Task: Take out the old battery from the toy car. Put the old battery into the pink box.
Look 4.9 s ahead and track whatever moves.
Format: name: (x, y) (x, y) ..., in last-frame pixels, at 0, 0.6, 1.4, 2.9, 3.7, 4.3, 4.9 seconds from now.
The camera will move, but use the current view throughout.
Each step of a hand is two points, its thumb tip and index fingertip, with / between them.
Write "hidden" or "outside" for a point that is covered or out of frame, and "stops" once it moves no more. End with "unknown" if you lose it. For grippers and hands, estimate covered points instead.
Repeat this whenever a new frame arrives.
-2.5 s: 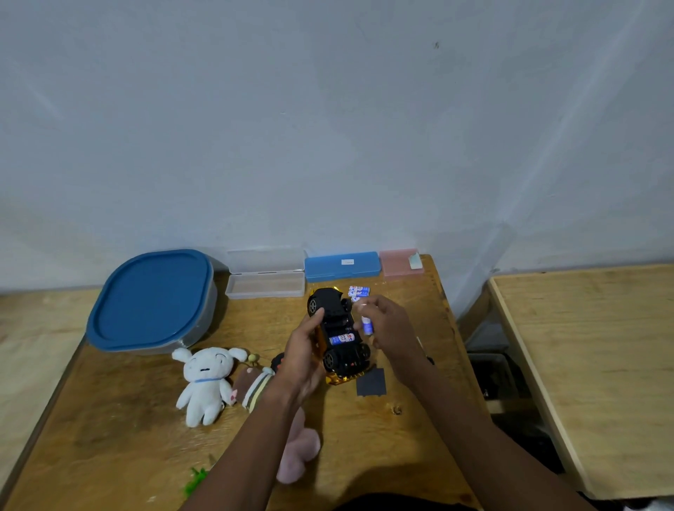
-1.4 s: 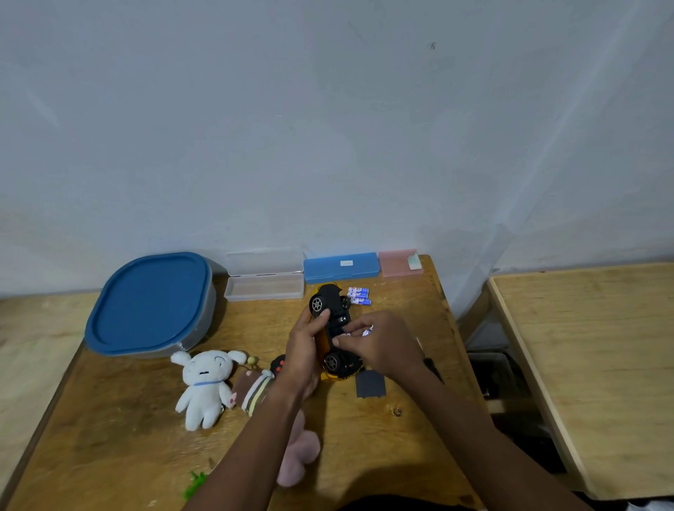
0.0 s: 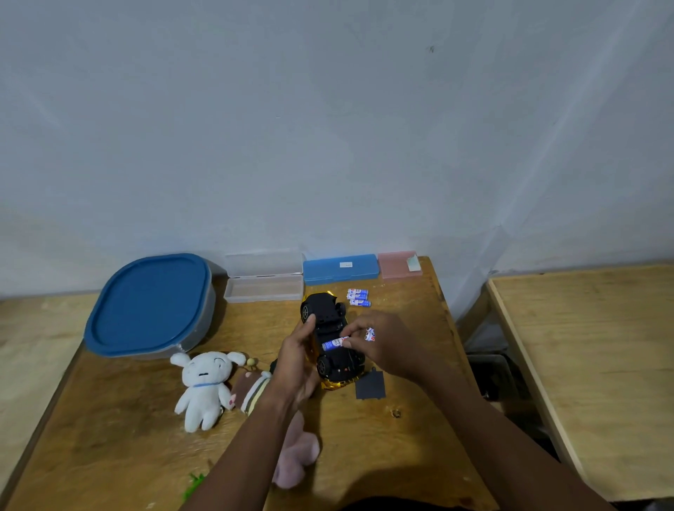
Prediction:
black and yellow toy car: (332, 337) (337, 332) (340, 343) (343, 321) stops
blue and white battery: (335, 343) (354, 323) hidden hidden hidden hidden hidden
left hand: (315, 317)/(328, 312) (332, 314)/(333, 306) (333, 331)/(320, 320) (394, 277)/(387, 271) (389, 282)/(393, 283) (384, 280)/(387, 278) (385, 279)/(386, 268)
right hand: (343, 340)/(342, 334) (365, 312)/(358, 312) (389, 301)/(392, 301) (408, 271)/(416, 271) (391, 271)/(393, 267) (405, 275)/(402, 258) (407, 281)/(403, 268)

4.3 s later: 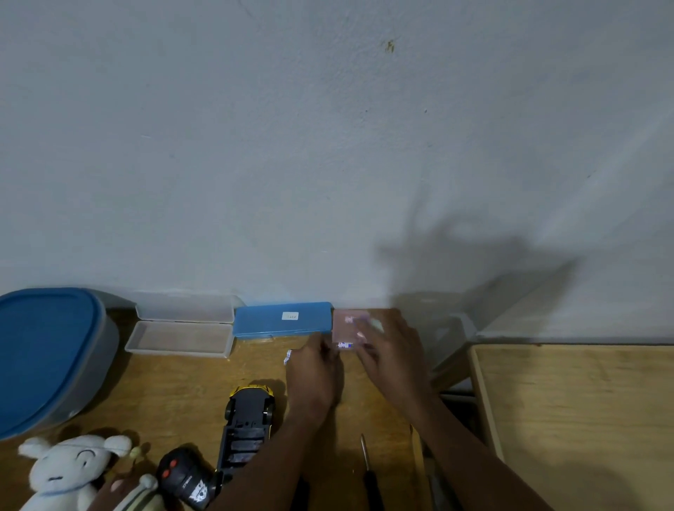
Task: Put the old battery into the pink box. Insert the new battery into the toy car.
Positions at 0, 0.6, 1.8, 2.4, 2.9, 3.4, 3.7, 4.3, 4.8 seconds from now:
black and yellow toy car: (245, 434) (245, 434) (220, 459) (200, 463) (211, 453) (211, 438) (211, 440) (209, 413) (205, 433)
blue and white battery: hidden hidden (282, 436) (229, 456) (245, 440) (242, 427) (240, 429) (262, 404) (262, 404)
blue and white battery: (291, 363) (291, 363) (291, 363) (291, 363) (291, 363) (291, 363) (291, 363) (292, 374) (293, 381)
left hand: (331, 348)/(336, 346) (327, 358)/(332, 339) (223, 449)/(220, 438) (199, 449)/(226, 413) (211, 433)/(241, 402) (216, 422)/(235, 396) (210, 418)/(230, 404) (204, 397)/(225, 385) (201, 410)/(233, 405)
right hand: (360, 345)/(360, 319) (364, 349)/(362, 328) (258, 459)/(270, 446) (220, 483)/(216, 459) (236, 460)/(233, 437) (232, 459)/(247, 422) (226, 456)/(240, 427) (294, 352)/(290, 338) (278, 392)/(277, 375)

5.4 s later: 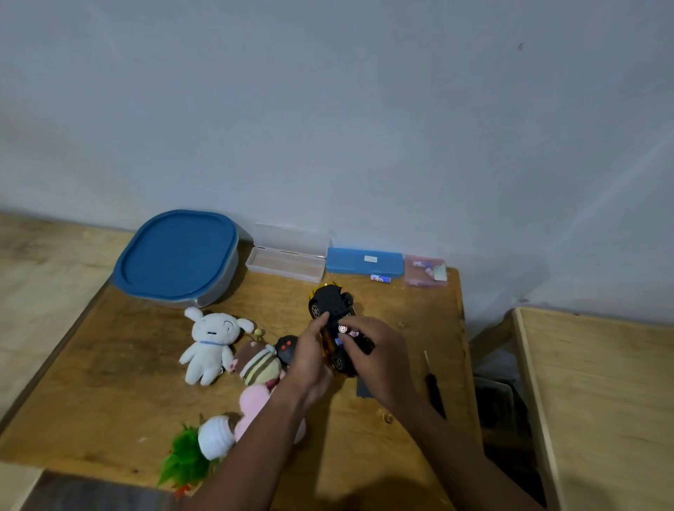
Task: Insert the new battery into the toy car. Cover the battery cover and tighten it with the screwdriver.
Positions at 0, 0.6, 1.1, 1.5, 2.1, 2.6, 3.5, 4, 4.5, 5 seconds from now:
black and yellow toy car: (337, 325) (344, 319) (333, 303) (330, 300) (329, 313) (342, 335) (347, 333) (330, 352) (328, 358) (343, 364)
blue and white battery: (380, 278) (380, 278) (380, 278) (373, 274) (366, 288) (350, 320) (359, 337) (338, 366) stops
black battery cover: (363, 389) (363, 389) (363, 389) (363, 389) (363, 389) (363, 389) (363, 389) (363, 389) (369, 380) (365, 348)
left hand: (329, 316)/(354, 318) (337, 311)/(358, 311) (323, 290)/(343, 293) (319, 286)/(340, 290) (315, 294)/(339, 300) (330, 314)/(358, 317) (348, 317)/(370, 322) (325, 334)/(344, 344) (322, 340)/(343, 349) (333, 338)/(359, 347)
right hand: (343, 332)/(340, 319) (343, 324)/(362, 298) (363, 283)/(360, 295) (374, 285)/(376, 279) (365, 294)/(367, 291) (355, 318)/(361, 309) (357, 335)/(368, 319) (376, 372)/(375, 355) (373, 390)/(370, 374) (383, 350)/(376, 336)

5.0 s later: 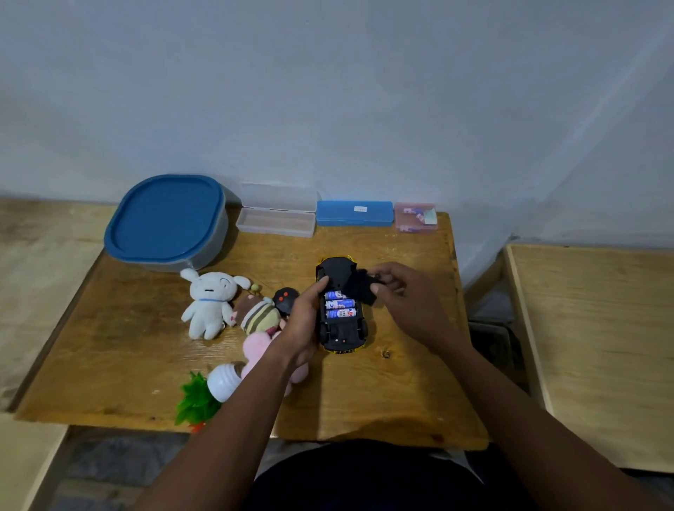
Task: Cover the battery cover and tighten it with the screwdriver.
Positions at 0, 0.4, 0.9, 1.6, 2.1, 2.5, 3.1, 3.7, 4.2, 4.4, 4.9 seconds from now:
black and yellow toy car: (340, 305) (353, 300) (353, 299) (374, 308) (376, 318) (376, 319) (377, 322) (374, 316) stops
black battery cover: (360, 287) (354, 299) (352, 299) (375, 314) stops
left hand: (328, 281)/(354, 288) (342, 269)/(366, 276) (341, 270)/(364, 277) (373, 287)/(378, 288) (375, 298)/(381, 301) (375, 298)/(383, 304) (375, 302)/(387, 308) (371, 295)/(383, 299) (371, 294)/(378, 294) stops
right hand: (377, 286)/(369, 274) (371, 286)/(358, 282) (365, 290)/(355, 282) (382, 304)/(406, 270) (427, 322)/(428, 312) (419, 312)/(417, 311) (410, 307)/(407, 307) (385, 295)/(385, 293) stops

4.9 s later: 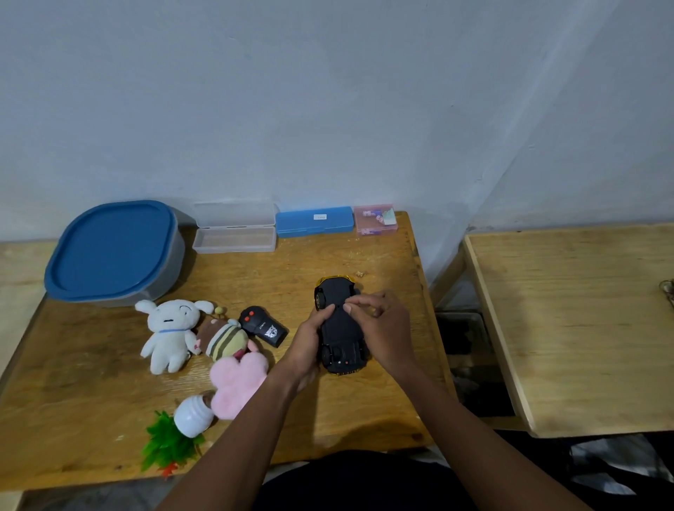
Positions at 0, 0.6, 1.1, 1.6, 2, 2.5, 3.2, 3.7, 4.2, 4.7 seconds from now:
right hand: (347, 303)/(346, 298) (343, 302)/(345, 299) (342, 299)/(359, 298) (340, 302)/(343, 299) (342, 300)/(341, 296) (338, 304)/(340, 302) (337, 301)/(337, 302) (341, 299)/(357, 301) (346, 302)/(358, 303) (383, 327)/(389, 314)

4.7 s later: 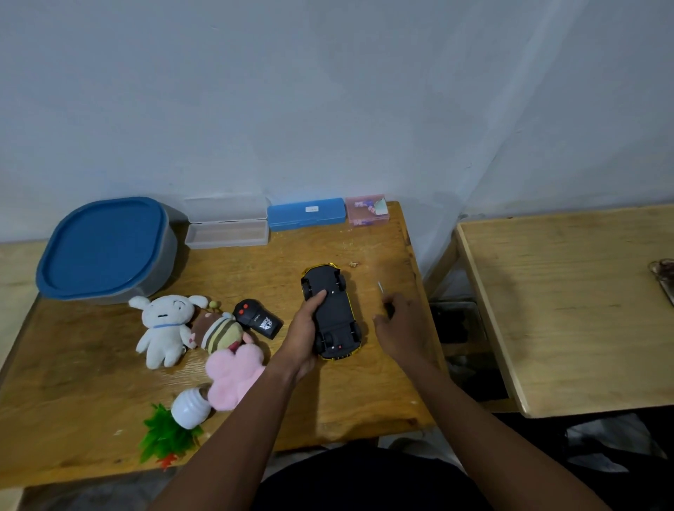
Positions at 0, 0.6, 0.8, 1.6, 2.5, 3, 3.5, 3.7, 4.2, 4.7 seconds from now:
black and yellow toy car: (332, 312) (309, 303) (305, 300) (305, 301) (302, 299) (302, 294) stops
black-handled screwdriver: (389, 307) (346, 291) (340, 287) (339, 289) (338, 287) (333, 276) (333, 280) (334, 275) (332, 281) (322, 279)
left hand: (327, 294)/(339, 297) (306, 281)/(316, 288) (301, 278)/(313, 285) (301, 279)/(312, 285) (299, 280)/(299, 269) (297, 275)/(296, 264) stops
right hand: (377, 315)/(382, 302) (338, 288)/(332, 283) (333, 285)/(327, 280) (331, 287)/(325, 279) (327, 279)/(324, 286) (324, 277)/(328, 275) (324, 283)/(323, 271) (324, 272)/(326, 268) (328, 285)/(327, 273) (322, 268)/(333, 280)

